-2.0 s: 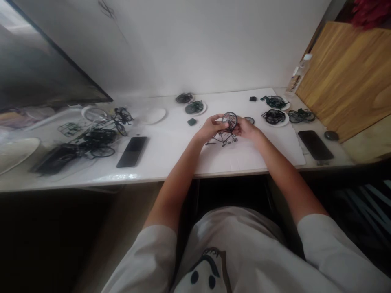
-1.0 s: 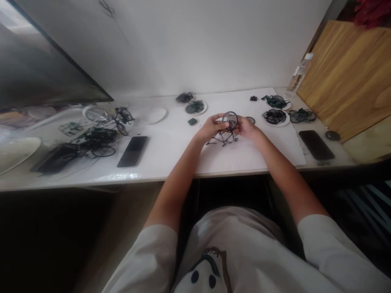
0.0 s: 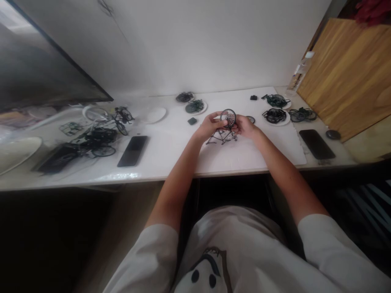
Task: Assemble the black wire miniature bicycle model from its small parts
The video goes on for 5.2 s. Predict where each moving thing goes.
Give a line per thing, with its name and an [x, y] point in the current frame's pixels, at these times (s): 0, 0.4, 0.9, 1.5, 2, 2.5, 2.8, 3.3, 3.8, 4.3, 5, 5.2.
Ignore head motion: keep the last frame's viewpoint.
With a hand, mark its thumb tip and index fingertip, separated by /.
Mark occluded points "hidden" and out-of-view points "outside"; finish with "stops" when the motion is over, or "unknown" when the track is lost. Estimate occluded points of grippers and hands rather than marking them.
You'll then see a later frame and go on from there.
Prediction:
black miniature bicycle frame with wheel: [226, 127] [226, 127] [227, 128] [226, 128] [227, 129] [226, 127] [226, 125] [224, 127] [224, 125] [219, 117] [213, 108] [212, 107]
left hand: [227, 122]/[227, 114] [227, 123]/[227, 114] [229, 124]/[227, 115] [228, 124]/[227, 115] [229, 124]/[228, 116] [228, 123]/[227, 114] [228, 121]/[229, 112] [225, 123]/[228, 115] [226, 122]/[227, 120] [217, 111]/[217, 112] [211, 107]/[205, 109] [209, 105]/[202, 109]

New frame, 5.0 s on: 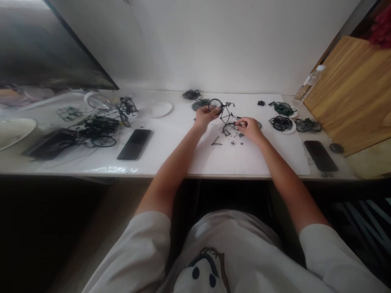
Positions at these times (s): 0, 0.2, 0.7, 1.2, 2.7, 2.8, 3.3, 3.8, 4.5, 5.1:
black miniature bicycle frame with wheel: [222, 110] [220, 109] [219, 107] [218, 108] [225, 110] [225, 110] [228, 112] stops
left hand: [219, 108]/[213, 110] [218, 107]/[211, 110] [218, 107]/[209, 109] [217, 108]/[207, 109] [223, 110]/[216, 112] [224, 111]/[217, 112] [228, 114]/[221, 115] stops
right hand: [237, 127]/[236, 126] [237, 128]/[236, 126] [237, 129]/[235, 128] [235, 132]/[235, 132] [233, 123]/[232, 120] [233, 123]/[232, 119] [235, 123]/[234, 123] [236, 123]/[235, 122] stops

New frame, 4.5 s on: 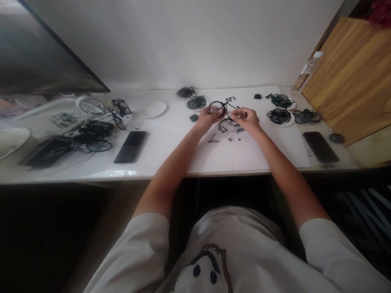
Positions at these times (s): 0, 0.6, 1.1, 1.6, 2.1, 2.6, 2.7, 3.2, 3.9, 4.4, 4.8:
black miniature bicycle frame with wheel: [224, 108] [224, 109] [227, 110] [229, 111] [231, 111] [232, 112] [231, 112] [232, 110] [216, 100] [218, 104] [223, 103]
left hand: [223, 111]/[217, 111] [224, 111]/[218, 112] [226, 114]/[221, 113] [229, 114]/[222, 113] [231, 115]/[225, 113] [231, 116]/[227, 114] [231, 116]/[227, 114] [231, 115]/[225, 113] [219, 104]/[211, 98] [218, 106]/[216, 103] [221, 107]/[219, 103]
right hand: [230, 115]/[232, 114] [230, 117]/[234, 115] [232, 118]/[235, 115] [231, 112]/[237, 111] [230, 112]/[232, 113] [230, 116]/[232, 117] [229, 117]/[231, 118] [229, 116]/[230, 117] [228, 132]/[229, 132] [228, 132]/[228, 133] [231, 118]/[230, 120]

